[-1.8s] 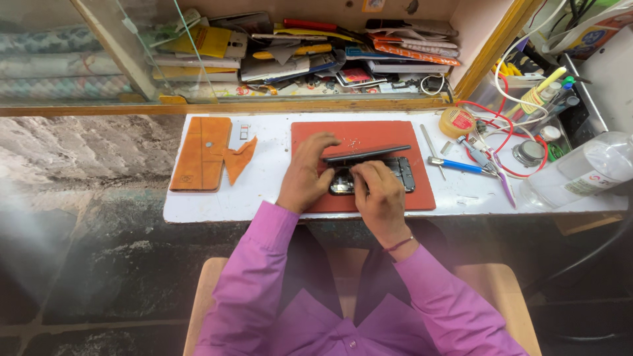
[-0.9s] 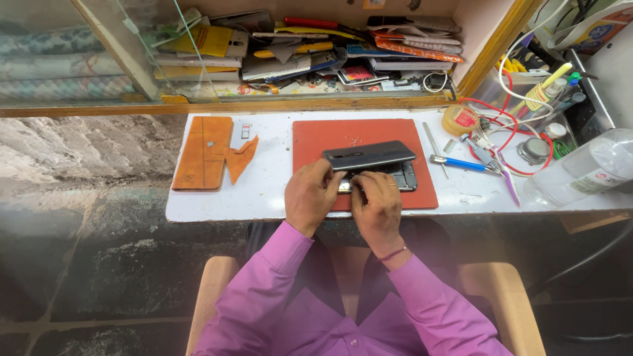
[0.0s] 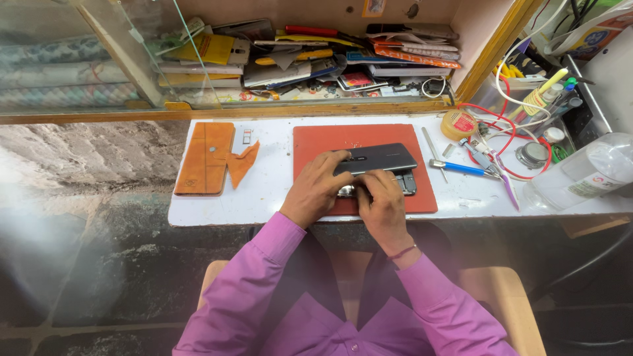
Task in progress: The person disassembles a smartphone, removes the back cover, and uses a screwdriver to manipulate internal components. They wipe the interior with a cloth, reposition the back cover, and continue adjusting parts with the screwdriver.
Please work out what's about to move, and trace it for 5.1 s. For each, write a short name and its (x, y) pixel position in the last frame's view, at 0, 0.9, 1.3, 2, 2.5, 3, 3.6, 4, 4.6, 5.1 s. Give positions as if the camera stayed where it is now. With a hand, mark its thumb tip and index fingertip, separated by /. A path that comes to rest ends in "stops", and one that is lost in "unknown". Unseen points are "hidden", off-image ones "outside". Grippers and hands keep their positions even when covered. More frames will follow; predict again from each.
left hand: (340, 181)/(349, 175) (343, 174)/(329, 155) (346, 166)/(323, 154) (349, 173)/(321, 151) (349, 172)/(321, 152) (347, 169)/(321, 153) (346, 183)/(330, 141) (345, 184)/(351, 164) (349, 185)/(348, 167) (344, 186)/(341, 152)
right hand: (358, 184)/(357, 180) (356, 186)/(356, 181) (356, 189)/(357, 183) (362, 191)/(363, 185) (363, 195)/(365, 188) (346, 191)/(355, 184) (354, 191)/(357, 183) (355, 192)/(354, 184) (355, 196)/(354, 187) (358, 186)/(357, 181)

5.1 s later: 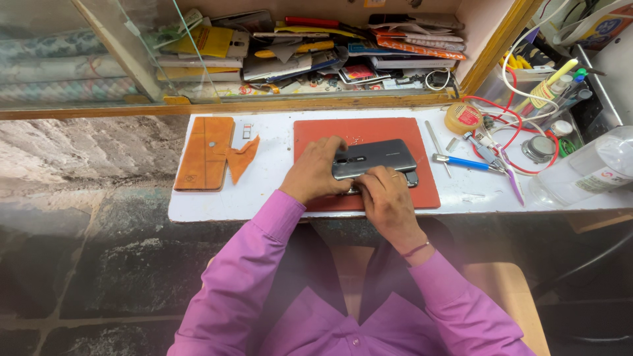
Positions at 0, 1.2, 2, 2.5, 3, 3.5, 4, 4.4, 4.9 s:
dark grey phone back cover: (373, 159) (370, 147) (356, 152) (355, 154) (358, 152) (357, 152) (356, 152) (357, 149) (361, 145)
left hand: (347, 184)/(343, 149) (338, 149)/(335, 131) (340, 190)/(351, 179) (339, 200)/(353, 185) (341, 199)/(354, 184) (338, 199)/(347, 170) (328, 189)/(338, 171) (325, 168)/(319, 168) (336, 153)/(336, 157)

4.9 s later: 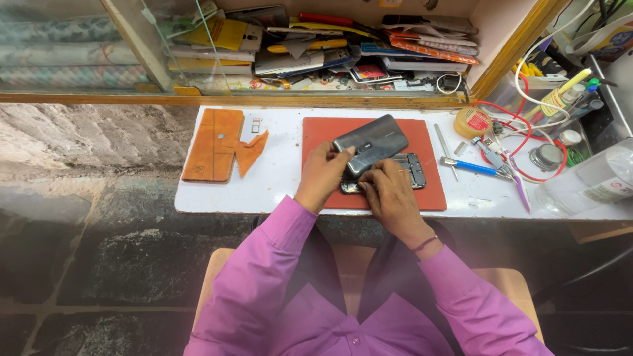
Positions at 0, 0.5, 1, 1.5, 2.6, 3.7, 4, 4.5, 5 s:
dark grey phone back cover: (371, 144) (372, 143) (371, 148) (379, 154) stops
left hand: (345, 151)/(345, 155) (347, 146)/(342, 151) (345, 155)/(342, 135) (349, 155)/(351, 134) (349, 157)/(350, 138) (347, 158)/(348, 139) stops
right hand: (361, 186)/(363, 180) (363, 183)/(366, 176) (362, 185)/(364, 177) (361, 188)/(361, 181) (382, 196)/(363, 187) (391, 192)/(370, 183) (388, 192)/(373, 183) (373, 192)/(370, 185) (363, 191)/(365, 185)

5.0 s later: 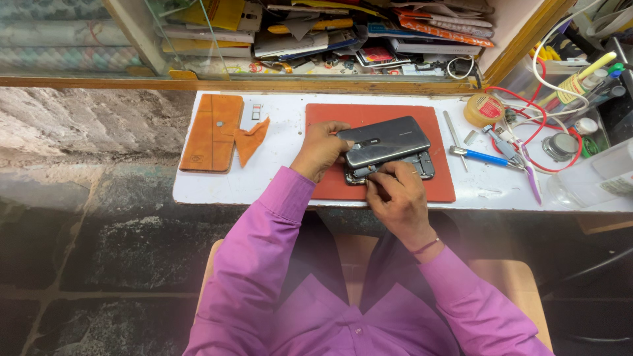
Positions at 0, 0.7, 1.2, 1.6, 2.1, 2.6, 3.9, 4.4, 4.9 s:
left hand: (351, 144)/(349, 127) (349, 144)/(347, 128) (348, 143)/(347, 130) (348, 143)/(347, 132) (350, 144)/(347, 128) (349, 144)/(345, 130) (353, 142)/(351, 124) (353, 142)/(348, 121) (361, 165)/(356, 129)
right hand: (371, 183)/(373, 177) (375, 184)/(373, 176) (372, 181)/(372, 174) (373, 178)/(373, 172) (377, 182)/(374, 175) (375, 180)/(375, 174) (378, 186)/(369, 176) stops

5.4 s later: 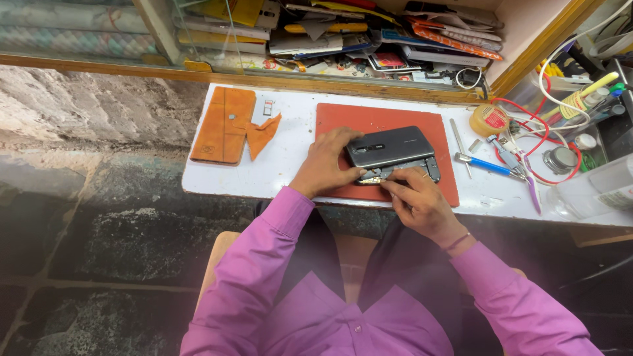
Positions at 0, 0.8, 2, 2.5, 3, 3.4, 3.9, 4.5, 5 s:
dark grey phone back cover: (390, 147) (389, 149) (397, 158) (400, 160) (401, 154) (401, 152) (403, 151) (401, 166) (403, 172)
left hand: (361, 173)/(359, 136) (359, 175)/(359, 137) (366, 189)/(361, 133) (367, 178)/(357, 129) (354, 165)/(340, 154) (363, 180)/(352, 146) (364, 186)/(353, 151) (360, 182)/(355, 158) (354, 181)/(356, 143)
right hand: (395, 194)/(382, 182) (392, 193)/(379, 185) (417, 190)/(421, 126) (421, 185)/(418, 140) (428, 168)/(418, 147) (434, 162)/(419, 144) (436, 159)/(420, 145) (410, 200)/(407, 143) (406, 203)/(407, 155)

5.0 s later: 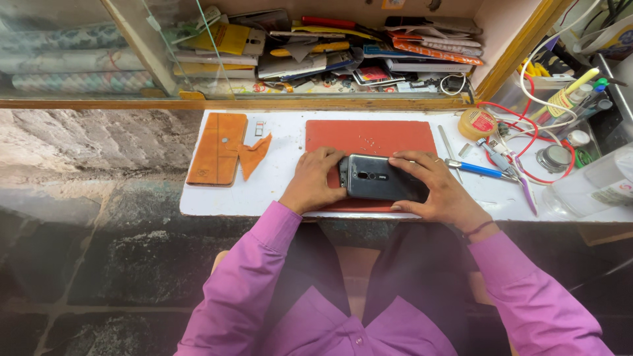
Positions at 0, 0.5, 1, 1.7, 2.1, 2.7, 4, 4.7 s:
dark grey phone back cover: (389, 179) (387, 168) (383, 161) stops
left hand: (345, 191)/(344, 153) (351, 197)/(350, 173) (356, 193)/(354, 177) (360, 190)/(347, 170) (354, 185)/(337, 152) (355, 190)/(351, 148) (357, 186)/(348, 172) (360, 187)/(344, 161)
right hand: (395, 209)/(391, 163) (397, 190)/(395, 153) (391, 181)/(390, 144) (389, 179)/(392, 138) (389, 179)/(393, 137) stops

